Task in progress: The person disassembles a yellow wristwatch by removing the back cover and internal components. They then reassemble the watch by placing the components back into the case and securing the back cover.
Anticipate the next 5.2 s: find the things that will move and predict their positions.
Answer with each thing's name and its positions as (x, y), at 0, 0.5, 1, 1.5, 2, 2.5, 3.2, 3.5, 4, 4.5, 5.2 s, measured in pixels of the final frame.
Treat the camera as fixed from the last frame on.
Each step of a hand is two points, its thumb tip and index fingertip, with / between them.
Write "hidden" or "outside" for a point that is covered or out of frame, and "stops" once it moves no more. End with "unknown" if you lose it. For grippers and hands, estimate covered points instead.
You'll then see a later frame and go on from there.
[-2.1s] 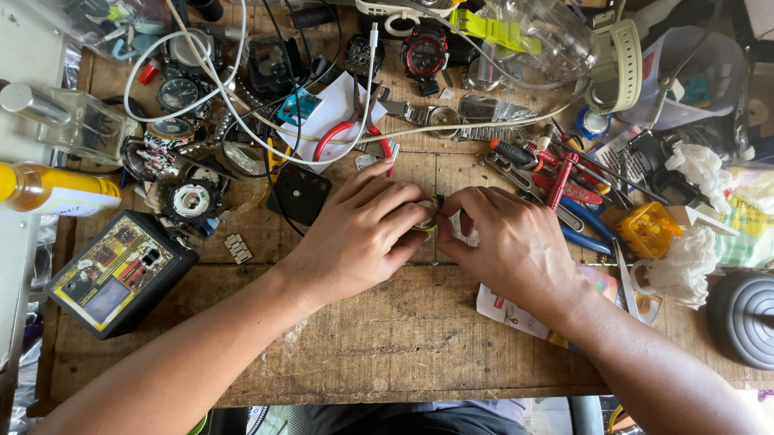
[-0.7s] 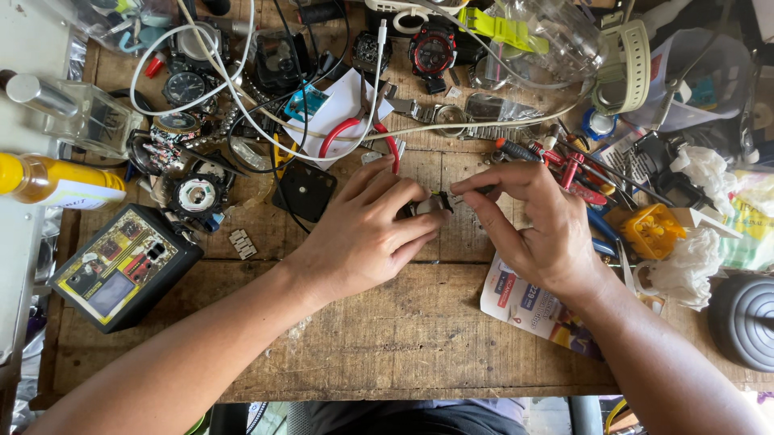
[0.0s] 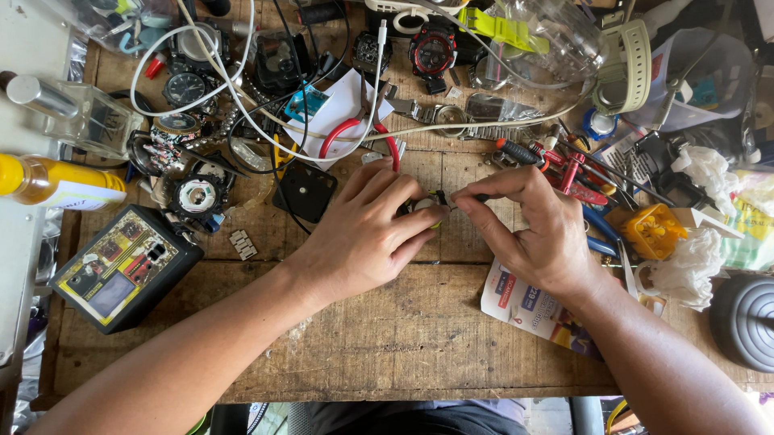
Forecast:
small black precision screwdriver: (475, 199) (473, 202) (472, 200) (479, 197) (475, 200) (475, 198) (460, 204) (463, 197) hidden hidden hidden
left hand: (431, 233)/(442, 215) (431, 233)/(442, 213) (433, 232)/(437, 212) (433, 236)/(433, 211) (432, 236)/(431, 216) (433, 233)/(430, 218) (433, 233)/(433, 212) (431, 233)/(431, 214) (434, 235)/(431, 205) (431, 238)/(435, 209) (427, 239)/(424, 223)
right hand: (465, 206)/(476, 185) (462, 211)/(474, 190) (464, 207)/(473, 190) (469, 198)/(484, 186) (462, 203)/(476, 190) (458, 206)/(473, 188) (450, 216)/(458, 197) (465, 206)/(456, 187) (455, 218)/(454, 202) (450, 223)/(455, 210) (444, 237)/(459, 209)

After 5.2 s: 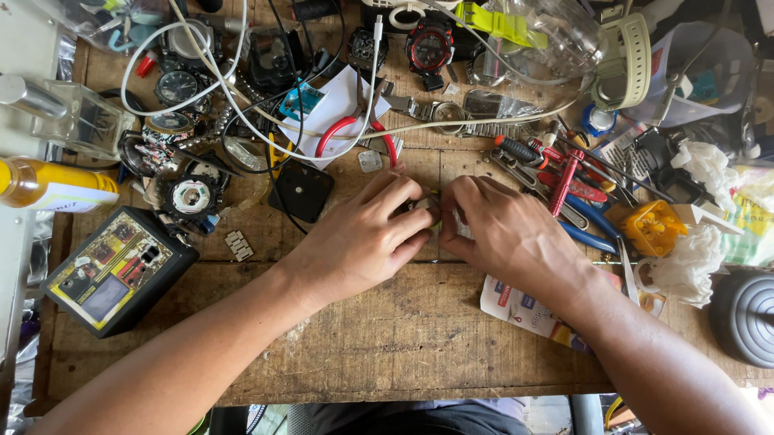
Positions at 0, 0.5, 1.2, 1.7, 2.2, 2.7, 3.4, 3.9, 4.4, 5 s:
left hand: (426, 237)/(422, 221) (432, 244)/(434, 223) (424, 253)/(429, 225) stops
right hand: (443, 235)/(458, 206) (442, 234)/(465, 206) (441, 239)/(457, 201) (451, 227)/(458, 214) (455, 226)/(456, 217) (449, 219)/(456, 214) (446, 232)/(455, 213) (452, 218)/(455, 210) (450, 229)/(453, 210) (448, 225)/(454, 211)

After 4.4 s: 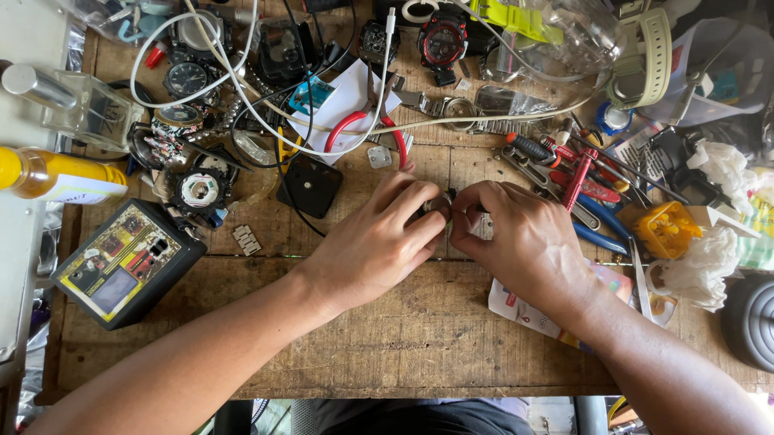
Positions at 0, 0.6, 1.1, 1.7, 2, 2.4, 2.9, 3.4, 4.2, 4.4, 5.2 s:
small black precision screwdriver: hidden hidden hidden hidden hidden hidden (517, 176) (506, 177) (470, 198) stops
left hand: (434, 246)/(436, 218) (431, 245)/(434, 217) (431, 245)/(436, 217) (436, 240)/(436, 214) (444, 234)/(440, 204) (429, 244)/(440, 192) (435, 241)/(430, 187) (437, 241)/(438, 190) (444, 242)/(432, 199) (445, 241)/(432, 201) (432, 236)/(431, 205)
right hand: (459, 227)/(463, 208) (458, 223)/(464, 209) (462, 215)/(466, 206) (466, 208)/(468, 197) (478, 196)/(482, 186) (483, 195)/(481, 183) (525, 190)/(485, 168) (499, 184)/(489, 163) (474, 205)/(476, 187) (472, 206)/(474, 190) (474, 199)/(480, 183)

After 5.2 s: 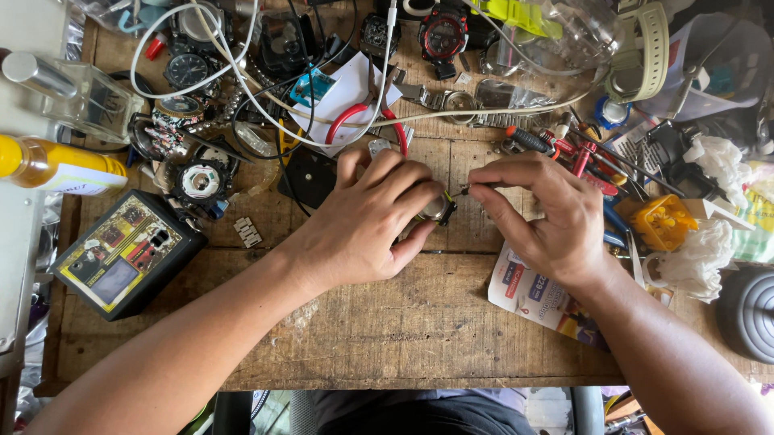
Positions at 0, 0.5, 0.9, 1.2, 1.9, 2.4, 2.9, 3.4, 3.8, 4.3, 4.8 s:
small black precision screwdriver: (467, 191) (464, 196) (470, 193) (469, 189) (468, 189) (469, 192) (471, 194) (470, 211) (469, 212) (471, 216) (475, 217)
left hand: (433, 229)/(432, 198) (433, 229)/(427, 204) (432, 230)/(426, 206) (431, 229)/(427, 204) (438, 234)/(417, 193) (436, 226)/(417, 184) (435, 225)/(418, 183) (434, 220)/(421, 182) (434, 220)/(421, 187) (436, 222)/(420, 192) (431, 220)/(429, 195)
right hand: (475, 191)/(481, 175) (470, 192)/(477, 179) (465, 194)/(468, 179) (476, 194)/(463, 175) (480, 189)/(475, 172) (480, 192)/(478, 179) (481, 193)/(484, 184) (472, 219)/(476, 212) (463, 227)/(461, 210) (461, 226)/(457, 206) (458, 226)/(458, 204)

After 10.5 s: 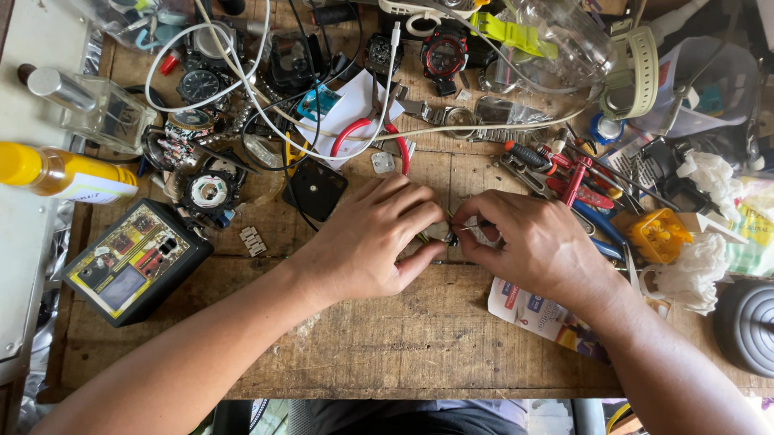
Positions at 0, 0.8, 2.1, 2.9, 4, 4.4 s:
yellow and black wristwatch case: (437, 230) (435, 231) (439, 231) (418, 204) stops
small black precision screwdriver: (483, 226) (466, 225) (471, 223) (471, 201) (459, 206) (468, 206)
left hand: (446, 249)/(438, 221) (445, 246)/(440, 221) (449, 251)/(449, 213) (424, 217)/(431, 193) (427, 222)/(434, 190) (427, 223)/(433, 190)
right hand: (466, 239)/(464, 220) (454, 239)/(469, 216) (457, 236)/(469, 210) (463, 212)/(461, 187) (457, 216)/(450, 201) (456, 213)/(452, 194)

